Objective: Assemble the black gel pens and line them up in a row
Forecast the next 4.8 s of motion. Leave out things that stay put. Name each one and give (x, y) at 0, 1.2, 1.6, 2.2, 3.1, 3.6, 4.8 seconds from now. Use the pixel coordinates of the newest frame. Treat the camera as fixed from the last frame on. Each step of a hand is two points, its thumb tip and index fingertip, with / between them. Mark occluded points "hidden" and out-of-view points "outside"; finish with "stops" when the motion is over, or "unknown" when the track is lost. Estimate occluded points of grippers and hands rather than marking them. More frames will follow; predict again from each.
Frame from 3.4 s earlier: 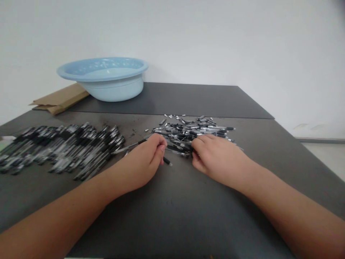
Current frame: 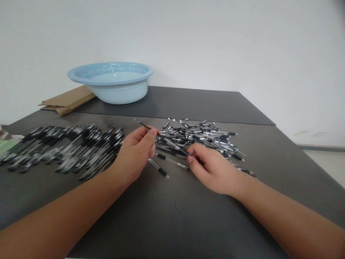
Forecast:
black gel pen with clear barrel: (155, 165) (164, 170) (162, 167) (159, 164) (158, 166) (158, 164) (167, 163)
thin black ink refill: (150, 129) (163, 145) hidden hidden hidden hidden hidden
silver pen tip cone: hidden hidden hidden hidden hidden (182, 127) (193, 165)
left hand: (158, 130)/(159, 135) (169, 148)/(170, 157) (172, 154)/(167, 166) (176, 165)/(169, 177) (177, 166)/(170, 175) (174, 162)/(178, 168) (180, 168)/(182, 174)
right hand: (189, 160)/(191, 163) (196, 155)/(194, 156) (199, 147)/(192, 145) (179, 123)/(175, 120) (180, 125)/(179, 127) (184, 130)/(181, 129) (194, 167)/(190, 164)

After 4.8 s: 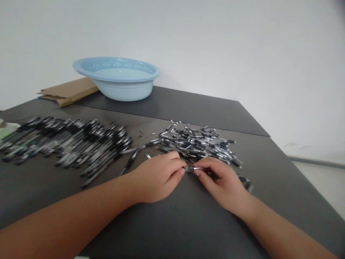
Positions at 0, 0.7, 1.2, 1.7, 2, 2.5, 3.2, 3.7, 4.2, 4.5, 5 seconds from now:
silver pen tip cone: (196, 169) (193, 171) (190, 170) (191, 172) (192, 175) (191, 173) (194, 175) (195, 175) (194, 174) hidden hidden
left hand: (184, 171)/(185, 177) (184, 172)/(183, 177) (185, 173)/(189, 175) (184, 175)/(191, 150) (185, 178)/(192, 152) (184, 176)/(190, 150) (186, 177)/(192, 151) (187, 179)/(192, 152) (185, 178)/(190, 148) (181, 180)/(189, 147) (182, 168)/(187, 145)
right hand: (197, 171)/(194, 168) (196, 173)/(192, 172) (193, 179)/(189, 172) (193, 180)/(188, 173) (195, 179)/(189, 178) (195, 180)/(191, 176) (195, 180)/(192, 175) (195, 181)/(191, 177) (193, 179)/(188, 174) (185, 184)/(182, 176) (198, 174)/(198, 169)

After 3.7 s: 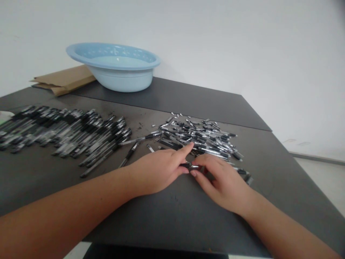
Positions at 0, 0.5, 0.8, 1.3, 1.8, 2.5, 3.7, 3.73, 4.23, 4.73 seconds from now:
black gel pen with clear barrel: (175, 160) (174, 160) (175, 162) (175, 155) (179, 155) (180, 160) (176, 153) (177, 155) (168, 149) (176, 172)
clear pen cap: hidden hidden hidden (198, 157) (198, 156) (194, 162) (194, 153) (196, 155) (194, 163) (193, 171)
left hand: (187, 170)/(193, 144) (185, 170)/(190, 140) (181, 172)/(190, 139) (182, 159)/(188, 137) (185, 160)/(189, 153) (186, 166)/(186, 164) (189, 159)/(171, 165) (189, 160)/(171, 166) (183, 155)/(167, 161) (182, 185)/(166, 174)
right hand: (195, 173)/(192, 169) (194, 171)/(189, 166) (185, 175)/(182, 167) (198, 165)/(199, 161) (204, 163)/(200, 157) (201, 166)/(196, 161) (189, 170)/(187, 154) (186, 171)/(182, 156) unknown

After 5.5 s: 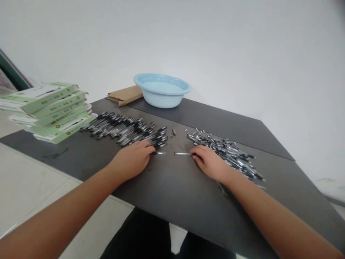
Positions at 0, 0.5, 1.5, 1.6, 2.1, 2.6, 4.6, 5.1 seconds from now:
black gel pen with clear barrel: (153, 153) (160, 144) (177, 159) (172, 161) hidden hidden hidden hidden
clear pen cap: (161, 153) (169, 143) (184, 155) (180, 157) hidden hidden hidden hidden
pile of black and clear pen parts: (226, 154) (226, 152) (230, 157) (230, 157) (229, 158) (222, 154) (218, 153) (218, 152)
left hand: (149, 153)/(153, 155) (160, 147)/(158, 146) (175, 161)/(172, 164) (169, 163)/(166, 166) (162, 142)/(159, 138) (186, 139)/(181, 130) unknown
right hand: (195, 156)/(189, 155) (208, 163)/(201, 153) (211, 175)/(206, 160) (211, 175)/(206, 160) (211, 174)/(206, 160) (223, 164)/(222, 149) (230, 153)/(228, 146) (233, 150)/(230, 144)

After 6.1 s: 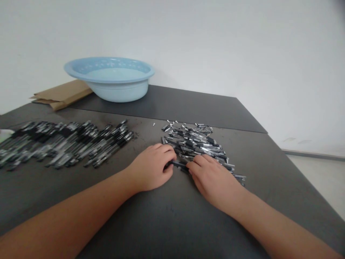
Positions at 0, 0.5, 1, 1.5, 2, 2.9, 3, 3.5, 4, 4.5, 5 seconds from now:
left hand: (171, 165)/(175, 164) (173, 165)/(172, 164) (172, 164)/(172, 165) (172, 162)/(172, 165) (163, 151)/(164, 156) (158, 143)/(159, 147) (157, 143)/(158, 147) (158, 143)/(158, 148) (157, 142)/(158, 148) (158, 143)/(158, 148) (165, 152)/(167, 155)

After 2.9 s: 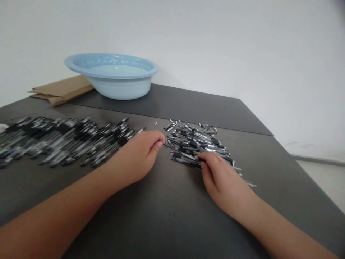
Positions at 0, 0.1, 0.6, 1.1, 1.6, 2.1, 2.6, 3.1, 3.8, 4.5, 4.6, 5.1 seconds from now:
uncapped black gel pen: hidden hidden hidden hidden hidden (159, 151) (186, 175) (178, 183) (179, 184) (181, 180) (177, 174) (174, 166)
silver pen tip cone: hidden hidden hidden hidden hidden hidden hidden hidden hidden hidden (194, 143) (201, 167)
left hand: (161, 142)/(162, 147) (161, 142)/(161, 147) (161, 142)/(161, 147) (161, 142)/(161, 147) (161, 142)/(161, 148) (169, 152)/(170, 155) (191, 194)/(194, 177) (189, 198)/(172, 194) (191, 191)/(170, 196) (190, 186)/(169, 192) (188, 180)/(168, 186) (184, 169)/(165, 178)
right hand: (203, 164)/(196, 157) (203, 164)/(196, 157) (203, 165)/(194, 159) (203, 164)/(194, 158) (203, 163)/(195, 158) (200, 164)/(192, 160) (194, 183)/(192, 173) (205, 150)/(199, 147) (195, 140)/(191, 140) (195, 138)/(193, 139) (198, 144)/(193, 144) (203, 169)/(194, 162)

